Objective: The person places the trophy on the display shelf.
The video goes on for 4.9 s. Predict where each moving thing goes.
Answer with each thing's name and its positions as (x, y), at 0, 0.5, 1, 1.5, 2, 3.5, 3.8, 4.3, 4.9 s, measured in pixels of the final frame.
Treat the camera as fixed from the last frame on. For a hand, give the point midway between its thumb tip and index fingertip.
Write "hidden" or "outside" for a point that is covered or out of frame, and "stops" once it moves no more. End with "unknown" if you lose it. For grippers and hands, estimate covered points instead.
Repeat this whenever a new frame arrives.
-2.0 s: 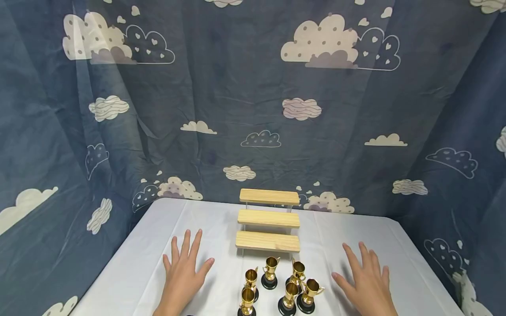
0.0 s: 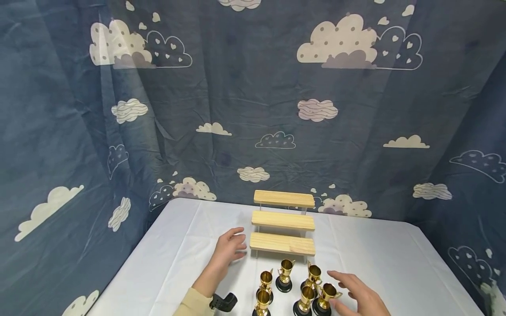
small gold trophy with black base: (325, 300) (325, 300) (325, 298) (325, 298) (326, 298) (336, 290) (336, 284) (334, 272) (329, 258)
left hand: (251, 231) (255, 232) (258, 235) stops
right hand: (332, 285) (328, 286) (330, 288) (329, 290) (330, 288) (339, 275) (339, 268) (338, 257) (333, 244)

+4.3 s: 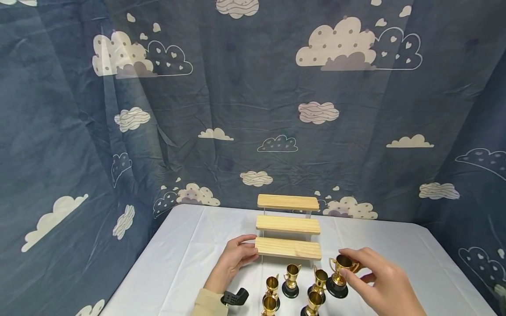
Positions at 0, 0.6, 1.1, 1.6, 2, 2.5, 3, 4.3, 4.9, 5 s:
small gold trophy with black base: (340, 276) (334, 262) (327, 251) (318, 243) (314, 235) (309, 225) (305, 213) (293, 193) (289, 190) (289, 191)
right hand: (344, 261) (338, 247) (332, 238) (325, 228) (319, 221) (315, 211) (311, 199) (297, 180) (293, 177) (293, 178)

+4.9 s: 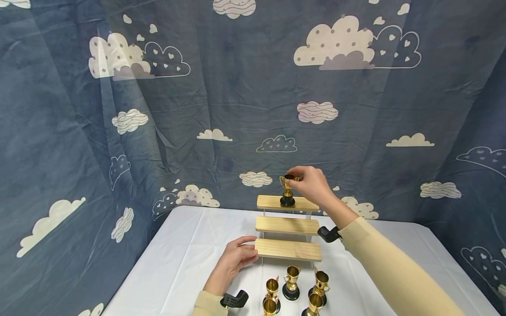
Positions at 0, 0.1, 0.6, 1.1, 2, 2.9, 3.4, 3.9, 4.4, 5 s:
right hand: (292, 177) (292, 178) (293, 179) (291, 179) (296, 176) (314, 188) (323, 207) (324, 225) (325, 241) (323, 257)

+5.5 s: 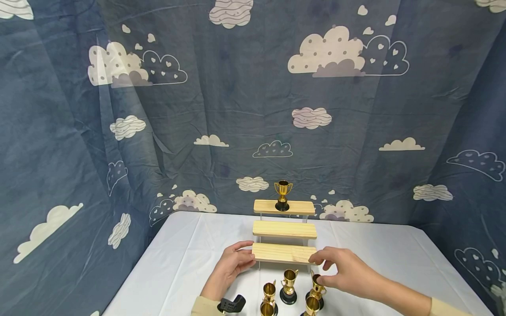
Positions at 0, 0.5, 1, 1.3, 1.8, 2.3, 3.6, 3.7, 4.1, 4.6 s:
small gold trophy with black base: (317, 290) (317, 290) (317, 290) (317, 290) (316, 290) (316, 288) (315, 275) (314, 273) (314, 267) (313, 256)
right hand: (318, 270) (318, 278) (318, 280) (319, 283) (319, 284) (318, 282) (318, 266) (318, 265) (319, 257) (318, 248)

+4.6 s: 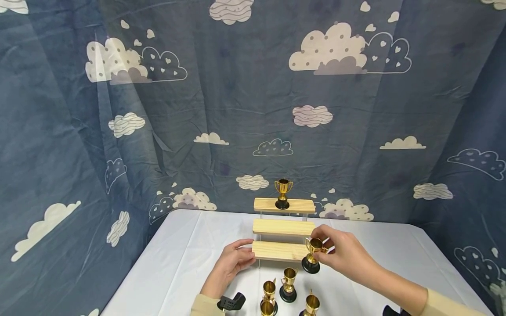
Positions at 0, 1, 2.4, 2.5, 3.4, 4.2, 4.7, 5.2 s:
small gold trophy with black base: (313, 255) (300, 230) (282, 213) (280, 213) (274, 216) stops
right hand: (318, 247) (303, 222) (286, 203) (285, 204) (279, 206) stops

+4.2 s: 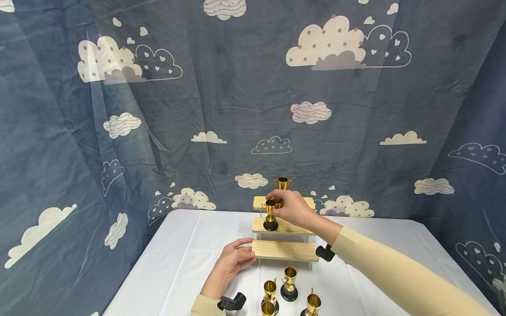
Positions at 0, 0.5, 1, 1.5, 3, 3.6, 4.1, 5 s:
right hand: (275, 205) (276, 205) (277, 202) (281, 197) (305, 208) (309, 226) (308, 241) (297, 262)

